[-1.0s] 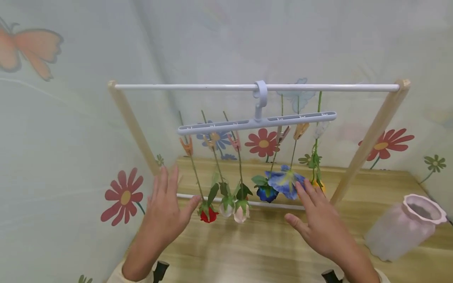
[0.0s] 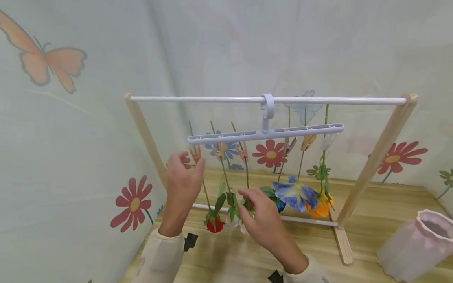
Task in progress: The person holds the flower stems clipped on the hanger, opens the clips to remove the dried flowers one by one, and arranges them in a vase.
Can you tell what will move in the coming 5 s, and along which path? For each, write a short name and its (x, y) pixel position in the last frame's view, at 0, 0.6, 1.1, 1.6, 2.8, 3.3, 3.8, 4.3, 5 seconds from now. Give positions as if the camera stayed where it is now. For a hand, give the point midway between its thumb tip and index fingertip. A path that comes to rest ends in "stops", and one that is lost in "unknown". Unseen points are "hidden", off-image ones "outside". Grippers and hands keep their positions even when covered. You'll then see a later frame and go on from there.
red rose: (212, 215) (212, 215) (212, 209) (216, 211) (215, 212) (217, 213) (219, 225) (227, 231) (250, 240)
orange clip: (196, 153) (197, 154) (199, 147) (200, 145) (201, 143) (200, 143) (200, 141) (200, 143) (196, 155)
left hand: (192, 156) (194, 150) (196, 143) (196, 144) (197, 142) (196, 142) (195, 141) (195, 142) (223, 186)
right hand: (232, 197) (206, 184) (204, 171) (202, 168) (204, 173) (205, 175) (206, 184) (212, 190) (226, 199)

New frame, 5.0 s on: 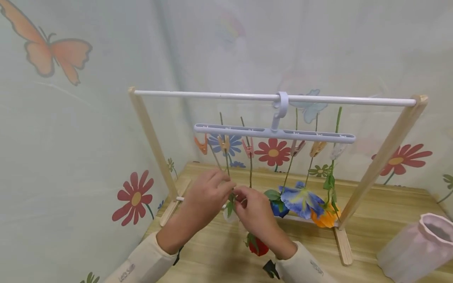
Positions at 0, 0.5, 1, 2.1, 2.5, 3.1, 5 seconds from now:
red rose: (251, 237) (240, 204) (296, 227) (290, 175) (297, 179) (300, 178) hidden
white rose: (229, 204) (229, 204) (229, 204) (229, 204) (229, 204) (229, 204) (236, 193)
left hand: (227, 183) (231, 194) (236, 205) (248, 213) (259, 217) (262, 218) (227, 158)
right hand: (229, 196) (239, 205) (245, 210) (265, 200) (273, 196) (281, 194) unknown

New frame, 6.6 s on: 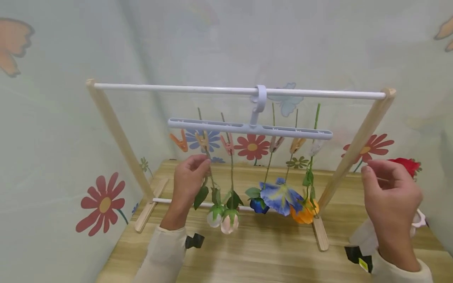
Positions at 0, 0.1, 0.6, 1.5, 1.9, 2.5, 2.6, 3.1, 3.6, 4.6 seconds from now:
white rose: (215, 200) (216, 201) (216, 202) (216, 206) (217, 209) (217, 211) (217, 211) (212, 220) (204, 223) (168, 250)
left hand: (206, 159) (205, 160) (206, 161) (205, 163) (205, 164) (206, 166) (206, 166) (206, 170) (202, 179) (194, 209)
right hand: (359, 162) (347, 162) (275, 165) (197, 143) (196, 140) (198, 143) (199, 143) (197, 143) (198, 142) (194, 190)

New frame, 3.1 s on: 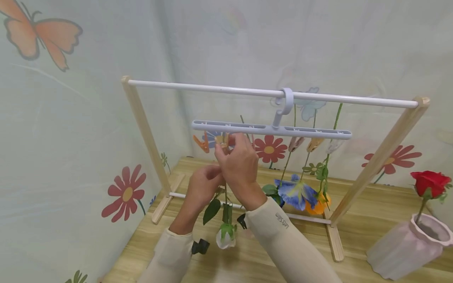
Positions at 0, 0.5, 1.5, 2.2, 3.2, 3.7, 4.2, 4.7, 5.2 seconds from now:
white rose: (227, 218) (219, 220) (185, 242) hidden (187, 211) (192, 206) (203, 181) (242, 155) (305, 132)
left hand: (224, 168) (220, 177) (211, 205) (220, 206) (231, 210) (234, 207) (236, 196) (221, 180) (236, 172)
right hand: (218, 142) (219, 141) (213, 186) (222, 201) (237, 211) (241, 208) (253, 200) (279, 188) (305, 183)

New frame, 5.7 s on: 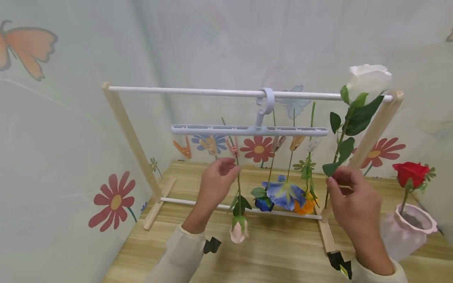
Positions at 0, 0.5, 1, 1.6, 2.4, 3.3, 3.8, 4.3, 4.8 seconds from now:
white rose: (350, 116) (427, 106) outside outside (434, 157) (419, 191) stops
pale pink rose: (240, 207) (241, 205) (235, 204) (230, 203) (231, 202) (231, 204) (232, 207) (231, 209) (230, 211)
right hand: (325, 175) (375, 166) (416, 165) (423, 185) (427, 189) (359, 165) (300, 160) (265, 156) (239, 152)

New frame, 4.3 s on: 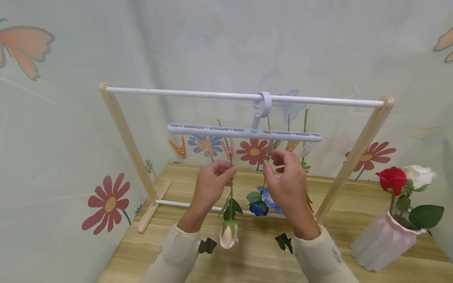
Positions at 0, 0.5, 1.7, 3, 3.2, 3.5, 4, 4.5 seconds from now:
pale pink rose: (231, 211) (232, 211) (230, 213) (225, 218) (225, 218) (226, 221) (224, 223) (212, 220)
left hand: (231, 168) (231, 168) (230, 168) (231, 174) (232, 175) (232, 179) (235, 184) (232, 189)
right hand: (262, 158) (236, 155) (224, 146) (224, 145) (224, 145) (225, 145) (227, 146) (238, 153)

